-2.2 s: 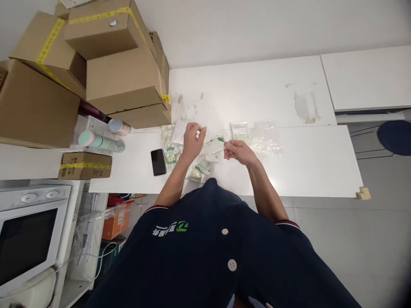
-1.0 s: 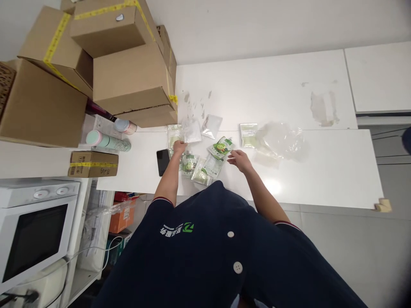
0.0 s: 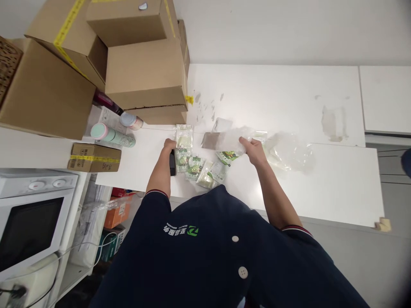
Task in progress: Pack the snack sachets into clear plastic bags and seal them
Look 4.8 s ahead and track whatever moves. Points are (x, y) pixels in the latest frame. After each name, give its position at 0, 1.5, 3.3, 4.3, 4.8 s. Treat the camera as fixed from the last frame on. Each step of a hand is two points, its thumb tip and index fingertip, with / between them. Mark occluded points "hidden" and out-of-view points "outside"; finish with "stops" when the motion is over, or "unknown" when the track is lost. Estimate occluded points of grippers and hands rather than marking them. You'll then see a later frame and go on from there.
green and white printed sachet: (182, 159) (182, 159) (190, 161) (200, 165) (209, 169)
clear plastic bag: (232, 140) (249, 149) (337, 180) stops
clear plastic bag: hidden hidden hidden (216, 165) (233, 158)
right hand: (240, 139)/(243, 146) (258, 158)/(258, 150) (250, 179)/(250, 179) (243, 151)/(244, 169) (241, 171)/(247, 169)

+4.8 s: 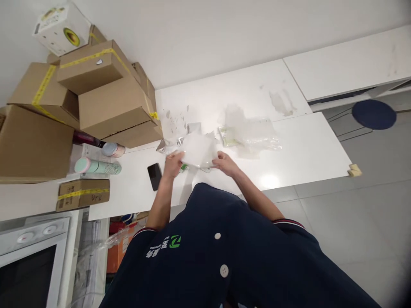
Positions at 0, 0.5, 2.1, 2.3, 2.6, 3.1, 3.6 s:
green printed sachet: (207, 144) (207, 144) (210, 150) (220, 153) stops
green and white printed sachet: (184, 166) (178, 160) hidden hidden hidden hidden hidden
clear plastic bag: (262, 134) (262, 134) (270, 122) (264, 124) (240, 132) (207, 145) (195, 158)
clear plastic bag: (198, 150) (231, 120) hidden hidden hidden (258, 135) (258, 135)
left hand: (185, 153)/(185, 154) (184, 162)/(181, 159) (203, 143)/(196, 143) (210, 142)/(205, 139) (212, 135)/(215, 137) (205, 149)/(200, 144) (179, 155)/(178, 155)
right hand: (211, 159)/(215, 157) (232, 126)/(233, 118) (279, 127)/(275, 128) (277, 126)/(267, 130) (248, 132)/(246, 137) (217, 143)/(216, 142) (211, 149)/(207, 150)

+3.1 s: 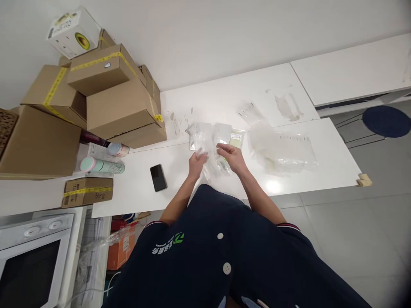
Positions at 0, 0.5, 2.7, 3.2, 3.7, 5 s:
silver and pale green sachet: (203, 132) (203, 132) (200, 132) (202, 130) (184, 176) (178, 186)
clear plastic bag: (209, 150) (197, 161) (184, 165) (184, 164) (184, 163) (179, 164)
left hand: (206, 153)/(202, 148) (181, 158)/(180, 157) (176, 182)/(173, 181) (179, 187)/(175, 186) (177, 187)/(175, 184) (181, 198)/(178, 186)
right hand: (219, 148)/(218, 146) (213, 153)/(208, 154) (207, 139)/(207, 132) (203, 137)/(202, 131) (195, 171)/(194, 171) (192, 185)/(185, 182)

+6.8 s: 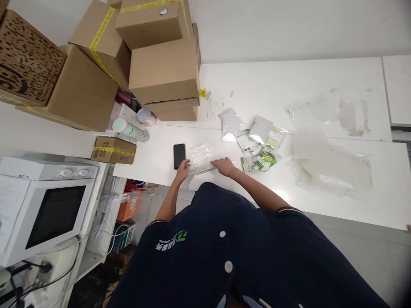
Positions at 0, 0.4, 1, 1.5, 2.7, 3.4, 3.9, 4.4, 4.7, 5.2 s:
silver and pale green sachet: (201, 165) (204, 167) (206, 163) (206, 164) (211, 171) (214, 170) (206, 166) (192, 132) (195, 126) (196, 131)
clear plastic bag: (201, 157) (202, 162) (208, 162) (210, 163) (211, 170) (214, 170) (206, 166) (192, 132) (195, 126) (196, 131)
left hand: (190, 168)/(190, 162) (197, 171)/(197, 171) (195, 166)/(193, 170) (196, 165)/(191, 162) (216, 168)/(219, 164) (218, 166)/(217, 163) (208, 158)/(207, 156) (207, 145)/(208, 145) (210, 137)/(212, 136) (209, 154)/(213, 150)
right hand: (220, 165)/(212, 164) (217, 164)/(214, 165) (226, 159)/(225, 159) (228, 160)/(229, 158) (226, 154)/(231, 157) (220, 160)/(223, 162) (214, 158)/(217, 159) (228, 170)/(227, 171) (274, 165)/(272, 166) (316, 145)/(318, 148)

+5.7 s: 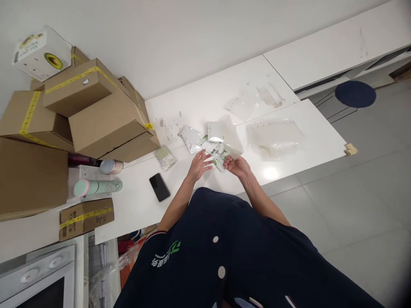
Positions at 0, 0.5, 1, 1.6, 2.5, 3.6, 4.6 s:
silver and pale green sachet: (191, 139) (191, 139) (191, 139) (191, 139) (190, 138) (190, 178) (193, 181)
clear plastic bag: (230, 141) (219, 152) (196, 168) (196, 168) (193, 170) (192, 176) (193, 166)
left hand: (205, 153)/(206, 151) (211, 167)/(212, 162) (203, 184)/(204, 187) (195, 183)/(194, 182) (193, 192)/(193, 195) (198, 197)/(199, 202) (192, 188)/(193, 182)
right hand: (230, 151)/(233, 157) (205, 165)/(203, 167) (204, 170)/(203, 165) (218, 167)/(219, 168) (198, 138)/(199, 136) (193, 171)/(192, 172) (203, 189)/(195, 180)

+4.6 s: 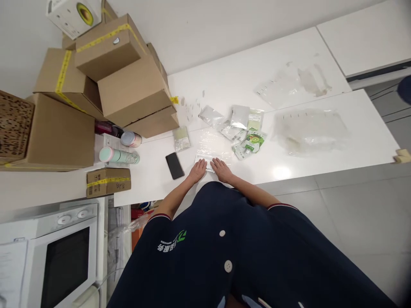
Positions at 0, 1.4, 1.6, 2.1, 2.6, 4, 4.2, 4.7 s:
silver and pale green sachet: (208, 164) (204, 164) (205, 167) (204, 158) (209, 157) (205, 169) (192, 162) (185, 151)
clear plastic bag: (211, 150) (207, 153) (206, 161) (205, 157) (210, 157) (204, 169) (192, 162) (184, 151)
left hand: (207, 170)/(209, 165) (198, 161)/(196, 158) (197, 162)/(197, 167) (195, 163)/(195, 170) (207, 156)/(203, 150) (207, 164)/(207, 165) (200, 162)/(200, 161) (200, 158)/(204, 156)
right hand: (218, 174)/(211, 164) (220, 165)/(211, 161) (219, 165)/(214, 166) (212, 152)/(214, 147) (219, 164)/(215, 159) (212, 172)/(214, 173) (221, 170)/(220, 170) (294, 142)/(301, 135)

